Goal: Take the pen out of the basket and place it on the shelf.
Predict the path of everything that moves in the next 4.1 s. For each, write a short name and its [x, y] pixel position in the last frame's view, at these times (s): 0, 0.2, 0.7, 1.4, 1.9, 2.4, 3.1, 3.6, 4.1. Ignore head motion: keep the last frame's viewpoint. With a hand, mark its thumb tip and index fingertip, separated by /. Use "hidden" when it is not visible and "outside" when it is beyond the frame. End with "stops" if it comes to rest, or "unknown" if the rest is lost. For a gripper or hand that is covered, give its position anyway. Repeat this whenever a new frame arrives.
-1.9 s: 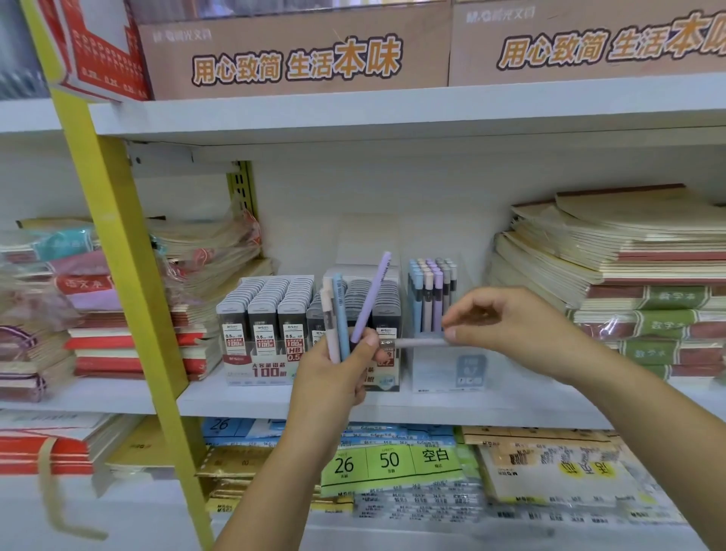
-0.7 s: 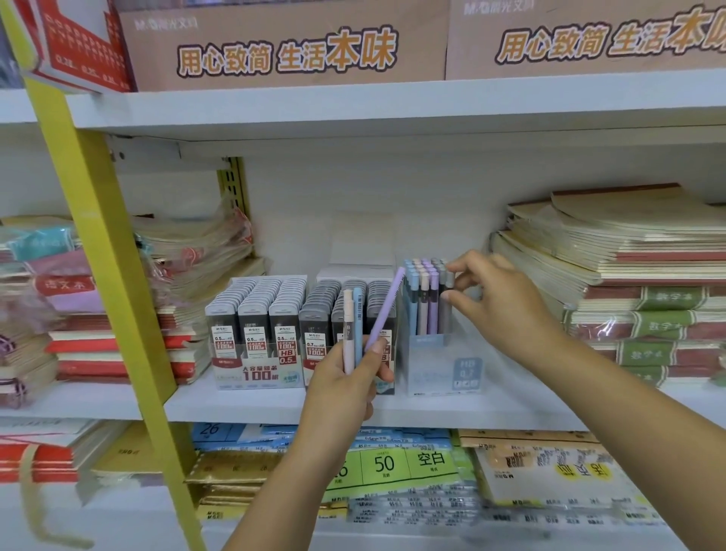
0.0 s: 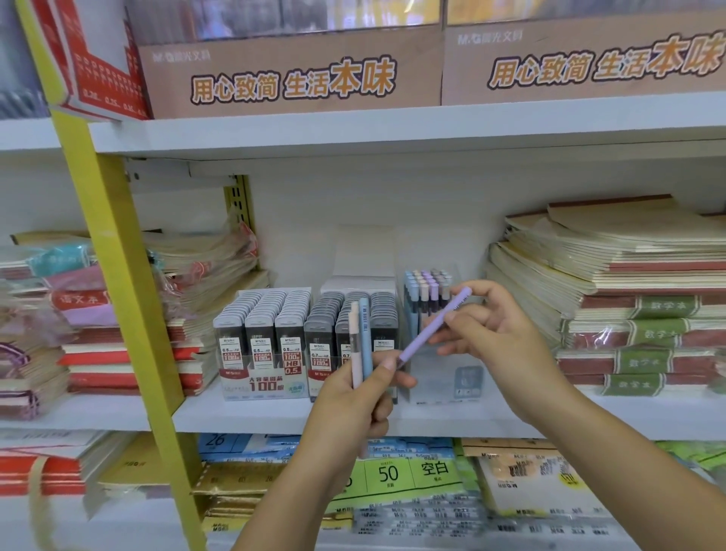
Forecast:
purple pen: [434, 325] [435, 331] [404, 363] [440, 310] [434, 315] [434, 313] [434, 313] hidden hidden
light blue pen: [366, 339] [366, 340] [362, 323] [374, 336] [383, 335] [432, 336] [432, 285] [417, 310] hidden
pale pink pen: hidden hidden hidden [367, 341] [370, 342] [356, 346] [354, 333] [348, 348] [370, 336]
pale pink pen: [355, 350] [356, 351] [349, 332] [360, 356] [360, 358] [347, 359] [339, 342] [331, 358] [348, 352]
left hand: [389, 359]/[404, 362] [388, 364]/[400, 364] [384, 348]/[388, 353] [380, 353]/[393, 347] [385, 356]/[409, 350] [383, 364]/[396, 371] [357, 342]/[367, 361] [348, 352]/[363, 367] [365, 345]/[385, 345]
right hand: [447, 312]/[448, 294] [446, 313]/[446, 297] [406, 368]/[399, 356] [435, 301]/[440, 278] [434, 298]/[432, 277] [451, 318]/[456, 310] [433, 262]/[438, 215] [408, 312]/[408, 273] [386, 317]/[381, 294]

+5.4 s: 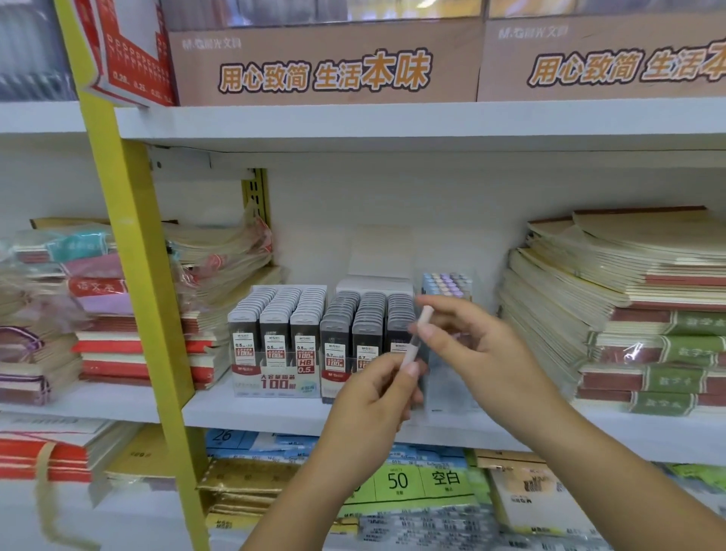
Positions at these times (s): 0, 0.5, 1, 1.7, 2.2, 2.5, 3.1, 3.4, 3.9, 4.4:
pale pink pen: [413, 345] [468, 307] [450, 327] hidden hidden hidden hidden hidden hidden hidden
left hand: [413, 361]/[433, 377] [441, 377]/[404, 303] [432, 380]/[404, 309] outside outside outside outside outside outside outside
right hand: [421, 326]/[411, 300] [467, 289]/[468, 269] [441, 320]/[446, 301] outside outside outside outside outside outside outside

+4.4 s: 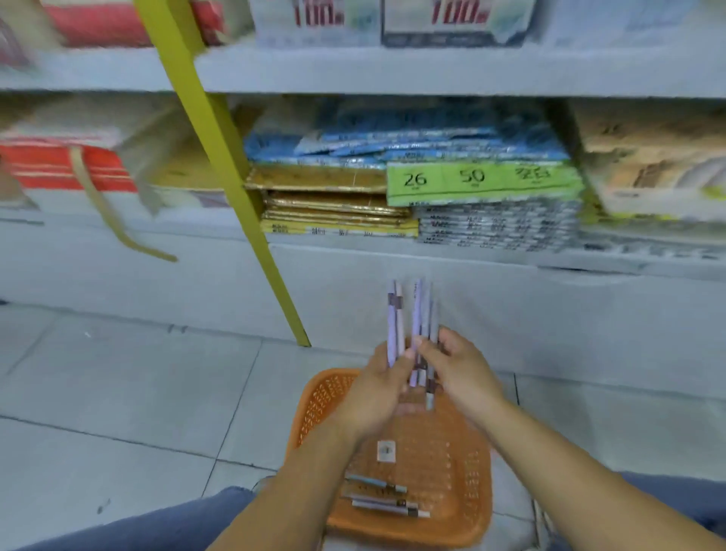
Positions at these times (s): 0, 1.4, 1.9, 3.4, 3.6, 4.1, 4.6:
grey pen: [432, 358] outside outside hidden hidden hidden hidden
grey pen: [425, 335] outside outside outside outside outside outside
purple pen: [416, 332] hidden hidden outside outside outside outside
pale pink pen: [400, 324] hidden hidden hidden outside outside outside
purple pen: [392, 325] outside outside outside outside outside outside
left hand: [413, 345]/[420, 340] outside/[575, 12] outside outside outside outside outside
right hand: [414, 337]/[410, 345] outside outside outside outside outside outside

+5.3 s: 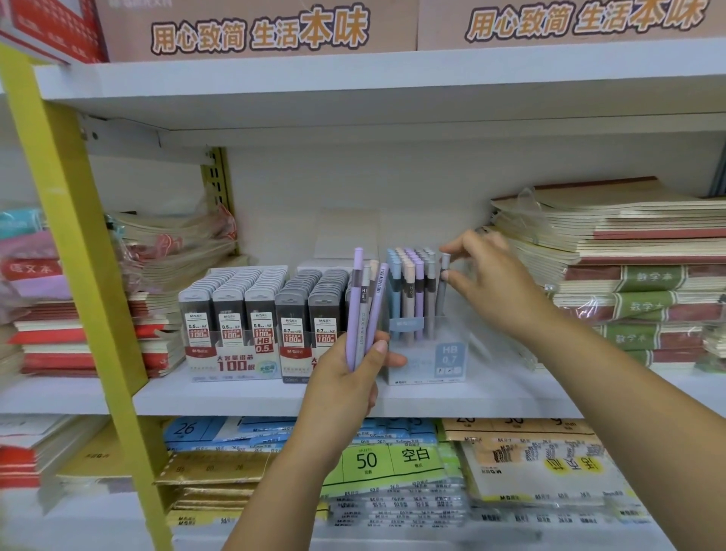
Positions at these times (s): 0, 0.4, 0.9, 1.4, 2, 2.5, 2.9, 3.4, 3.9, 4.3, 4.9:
purple pen: [375, 309] [392, 311] [416, 342] [395, 350] [447, 266] [430, 299] [420, 302] hidden hidden hidden hidden
pale pink pen: [370, 306] [382, 307] [321, 299] [342, 293] [347, 307] [353, 318] [364, 313] [446, 263] [417, 292] [419, 294] hidden
grey pen: [363, 316] [366, 311] [309, 322] [323, 295] [327, 307] [334, 316] [336, 321] [339, 326] [342, 332] [347, 330] [379, 313]
purple pen: [354, 308] [356, 306] [299, 298] [329, 294] [335, 307] [339, 316] [339, 312] [331, 313] [323, 327] [328, 328] [353, 314]
left hand: [377, 338]/[385, 336] [393, 345]/[403, 338] [342, 345]/[349, 339] [343, 331]/[358, 341] [346, 336]/[362, 332] [351, 346]/[366, 342] [364, 345]/[387, 339] [348, 349]/[365, 342] [338, 353]/[354, 366] [341, 355]/[361, 366] [372, 346]/[396, 355]
right hand: [443, 270]/[443, 253] [414, 275]/[410, 246] [431, 332]/[438, 319] [397, 362]/[400, 354] [448, 257]/[460, 214] [425, 289]/[423, 251] [422, 281]/[416, 253] [461, 238]/[468, 208] [412, 277]/[410, 244] [412, 276]/[422, 253] [380, 300]/[373, 269]

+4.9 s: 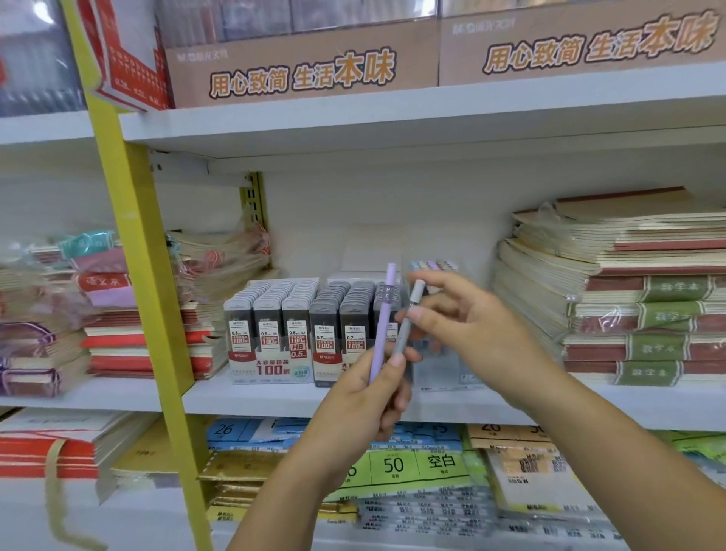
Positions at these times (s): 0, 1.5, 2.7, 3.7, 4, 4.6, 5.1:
grey pen: [407, 320] [462, 303] hidden hidden hidden hidden hidden
purple pen: [382, 322] [406, 324] [454, 311] hidden hidden hidden hidden
left hand: [400, 351]/[423, 359] [401, 348]/[411, 368] [424, 372]/[385, 299] outside outside outside outside
right hand: [407, 309]/[401, 280] [469, 272]/[459, 260] [448, 292]/[452, 272] outside outside outside outside

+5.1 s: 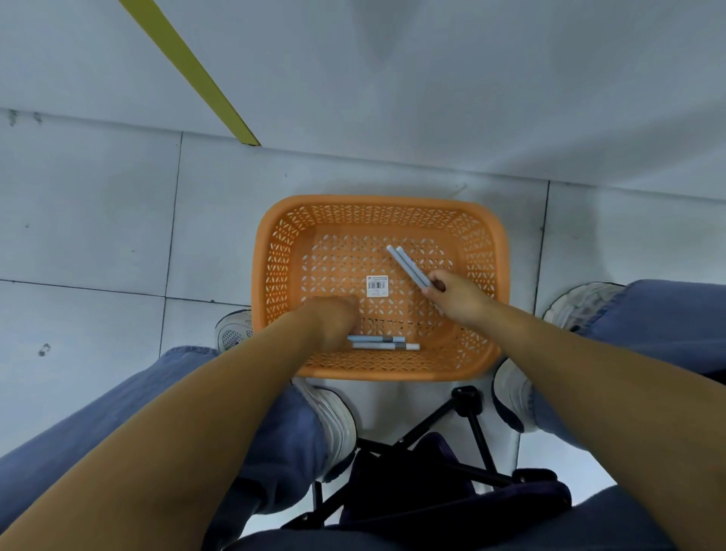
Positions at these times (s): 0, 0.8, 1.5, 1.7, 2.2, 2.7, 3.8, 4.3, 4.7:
grey pen: [415, 269] [430, 231] hidden hidden hidden hidden hidden hidden hidden
grey pen: [407, 269] [421, 233] hidden hidden hidden hidden hidden hidden hidden
bunch of blue and grey pens: [374, 342] [375, 271] hidden hidden hidden hidden hidden hidden hidden
left hand: [354, 342]/[356, 330] [356, 293]/[349, 296] unknown
right hand: [422, 285]/[423, 289] [435, 252]/[428, 250] unknown

